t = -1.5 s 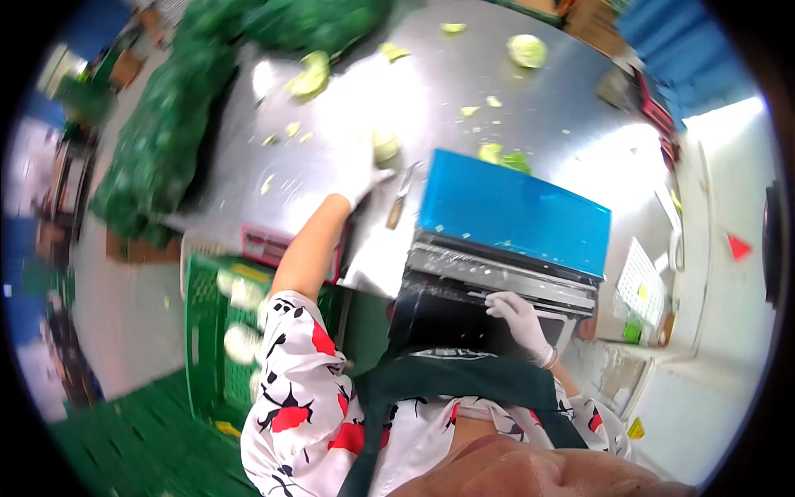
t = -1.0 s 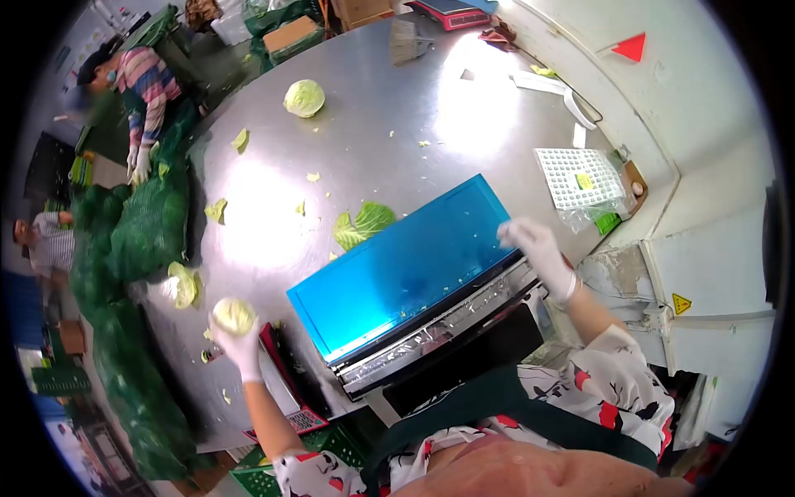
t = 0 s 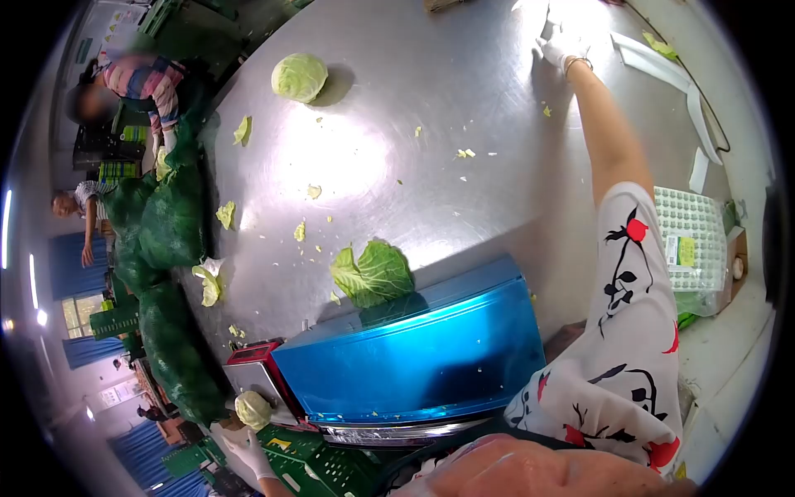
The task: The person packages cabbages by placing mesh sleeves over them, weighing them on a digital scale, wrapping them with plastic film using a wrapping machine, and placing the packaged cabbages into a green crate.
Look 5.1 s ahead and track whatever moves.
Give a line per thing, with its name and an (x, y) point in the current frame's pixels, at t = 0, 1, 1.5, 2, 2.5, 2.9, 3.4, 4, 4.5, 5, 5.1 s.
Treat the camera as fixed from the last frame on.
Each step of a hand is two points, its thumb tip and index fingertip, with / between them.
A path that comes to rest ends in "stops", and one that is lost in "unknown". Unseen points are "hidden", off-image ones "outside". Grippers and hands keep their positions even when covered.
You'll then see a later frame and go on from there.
pale green cabbage: (253, 409) (253, 409) (253, 409) (253, 409) (270, 452) (283, 457) (377, 420) (386, 422) (386, 422) (380, 451) (389, 471)
white foam mesh sleeve: (548, 25) (374, 492) (302, 481) (267, 410) (269, 439) (285, 444) (384, 400) (393, 398) (393, 398) (383, 441) (393, 462)
clear plastic film sheet: hidden hidden hidden hidden hidden hidden hidden (372, 469) outside (364, 491) (375, 492)
left hand: (248, 431)/(220, 431) (305, 490)/(308, 484) (295, 490)/(300, 483) (261, 439)/(259, 430) (255, 450)/(250, 438) (257, 452)/(259, 442) (283, 388)/(280, 370) (345, 427)/(321, 417) outside/(276, 458) (370, 462)/(369, 418) (375, 483)/(384, 445)
right hand: (535, 35)/(547, 26) (293, 460)/(294, 454) (261, 495)/(268, 486) (242, 403)/(245, 391) (239, 443)/(243, 437) (284, 425)/(285, 410) (387, 439)/(396, 406) (472, 419)/(479, 407) outside/(448, 484) (385, 465)/(393, 427) (396, 481)/(405, 450)

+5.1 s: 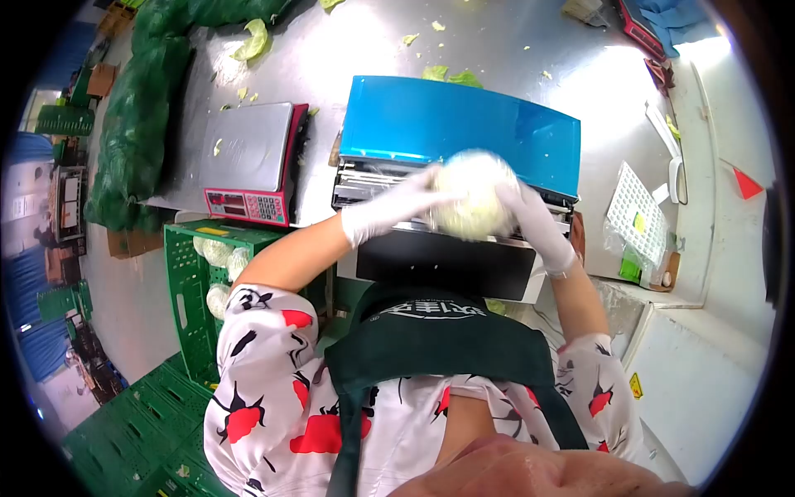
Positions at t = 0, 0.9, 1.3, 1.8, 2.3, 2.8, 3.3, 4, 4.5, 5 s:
pale green cabbage: (473, 195) (442, 269) (441, 302) (425, 311) (199, 325) (224, 342) stops
pale green cabbage: outside outside outside outside outside outside outside outside (451, 27) (512, 121)
white foam mesh sleeve: (473, 193) (443, 266) (441, 300) (429, 310) (199, 325) (224, 342) stops
clear plastic film sheet: (472, 199) (439, 274) (441, 302) (427, 310) (198, 325) (224, 342) stops
left hand: (464, 197)/(459, 180) (378, 267)/(385, 256) (414, 307)/(411, 307) (395, 270)/(407, 241) (203, 317)/(196, 309) (278, 155)/(270, 133) (421, 93)/(416, 65) (419, 23)/(401, 15) (448, 3)/(454, 17) (506, 135)/(515, 89)
right hand: (495, 195)/(489, 183) (497, 285)/(492, 287) (441, 307)/(439, 296) (429, 271)/(428, 246) (397, 232)/(388, 229) (504, 59)/(513, 48) outside outside/(497, 6) (456, 7)/(457, 10) (646, 155)/(650, 162)

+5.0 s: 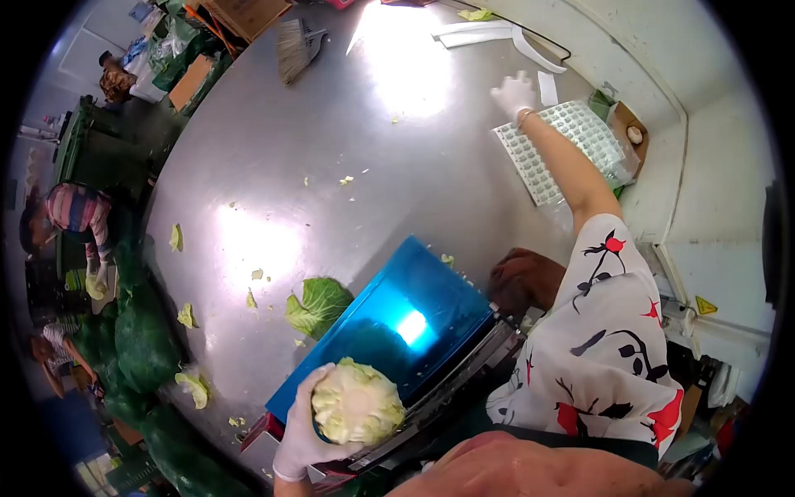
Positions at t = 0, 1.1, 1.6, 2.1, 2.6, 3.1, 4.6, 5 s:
pale green cabbage: (356, 404) (363, 381) stops
white foam mesh sleeve: (535, 52) (333, 424) (416, 475) (430, 437) (440, 421) (367, 346) (353, 417) (353, 417)
clear plastic film sheet: hidden hidden hidden hidden hidden hidden (399, 436) outside
left hand: (363, 442)/(325, 369) (386, 438)/(371, 429) outside outside outside/(414, 478) (323, 397)/(339, 378) (363, 451)/(334, 451) outside
right hand: (494, 91)/(505, 87) (425, 448)/(407, 444) outside outside (465, 461)/(434, 460) (363, 336)/(365, 317) (454, 376)/(453, 362) (510, 496)/(489, 496)

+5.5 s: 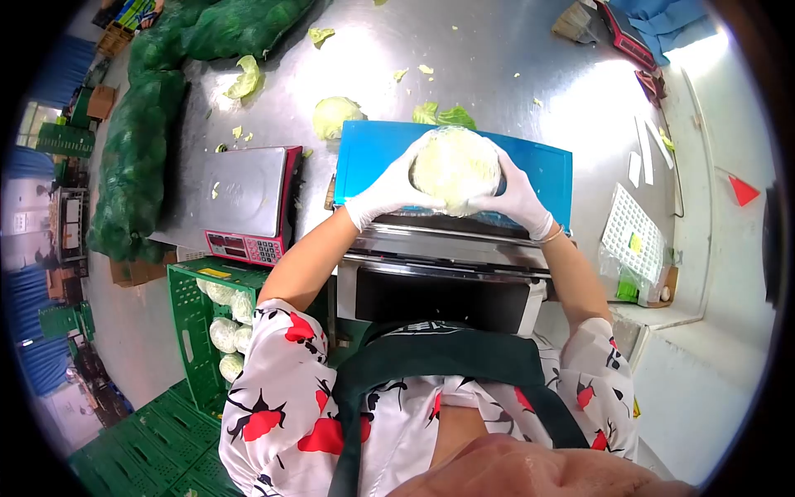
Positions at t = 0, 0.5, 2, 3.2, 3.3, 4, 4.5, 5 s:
pale green cabbage: (456, 169) (438, 333) (403, 358) (195, 302) (200, 302) hidden hidden hidden
pale green cabbage: (337, 118) (337, 118) (337, 118) (337, 118) (337, 118) (324, 107) (461, 170) (462, 179)
white foam mesh sleeve: (456, 166) (434, 335) (398, 359) (195, 302) (200, 302) hidden hidden hidden
clear plastic film sheet: (456, 180) (423, 322) (395, 357) (195, 302) (200, 302) hidden hidden hidden
left hand: (445, 204)/(435, 138) (422, 305)/(439, 321) (379, 317)/(384, 305) (203, 307)/(194, 297) (240, 241)/(226, 223) (319, 86)/(332, 92) (471, 200)/(476, 127) (486, 192)/(476, 137)
right hand: (471, 200)/(484, 143) (460, 307)/(437, 310) (391, 336)/(382, 333) (375, 301)/(373, 292) (384, 293)/(382, 284) (606, 212)/(599, 210) (641, 179)/(642, 181) (646, 171)/(646, 173)

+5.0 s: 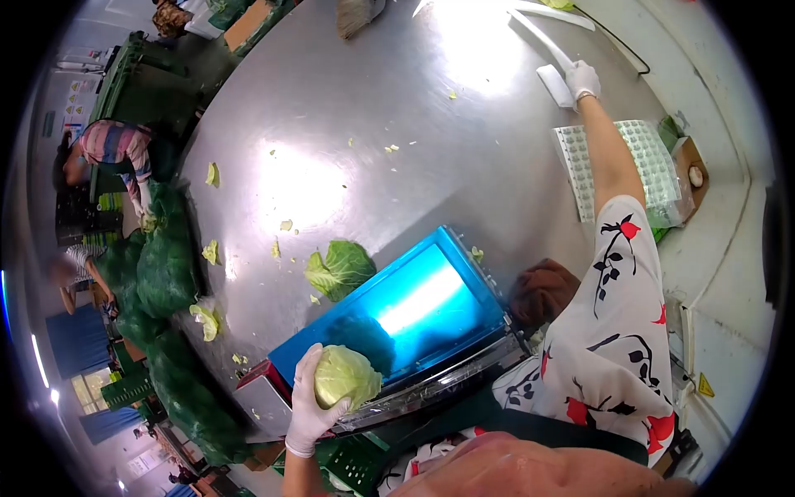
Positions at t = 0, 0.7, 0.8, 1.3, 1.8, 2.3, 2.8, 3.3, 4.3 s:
pale green cabbage: (345, 379) (345, 373) (341, 379) (341, 381) (341, 381) (341, 381) (340, 379) (356, 370) (359, 366)
white foam mesh sleeve: (543, 40) (553, 332) (554, 348) (419, 481) (464, 467) (398, 464) (373, 417) (393, 416) (399, 416)
short white foam piece: (554, 86) (592, 330) (593, 368) hidden hidden hidden hidden hidden hidden
left hand: (355, 402)/(319, 352) (346, 402)/(308, 365) (328, 413)/(295, 388) (398, 495)/(404, 486) (373, 475)/(380, 467) (377, 465)/(389, 457) (362, 405)/(306, 364) (377, 400)/(318, 353) (382, 396)/(323, 349)
right hand: (568, 69)/(571, 68) (596, 312)/(592, 301) (619, 348)/(614, 336) (391, 487)/(382, 469) (395, 462)/(393, 452) (379, 472)/(381, 467) (345, 414)/(322, 406) (366, 402)/(352, 394) (368, 396)/(362, 391)

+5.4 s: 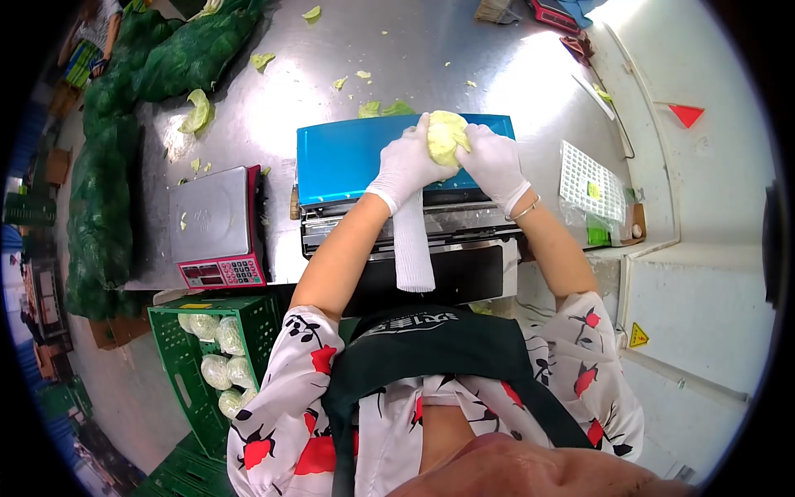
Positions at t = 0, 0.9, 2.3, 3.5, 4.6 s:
pale green cabbage: (445, 138) (420, 150) (420, 150) (422, 158) (416, 145)
white foam mesh sleeve: (411, 242) (344, 277) (416, 148) (423, 155) (415, 141)
left hand: (455, 171)/(420, 114) (391, 190)/(408, 179) (373, 136)/(373, 141) (408, 171)/(382, 141) (385, 184)/(364, 109)
right hand: (462, 145)/(471, 140) (454, 230)/(447, 214) (456, 116)/(456, 126) (441, 161)/(451, 151) (457, 171)/(456, 105)

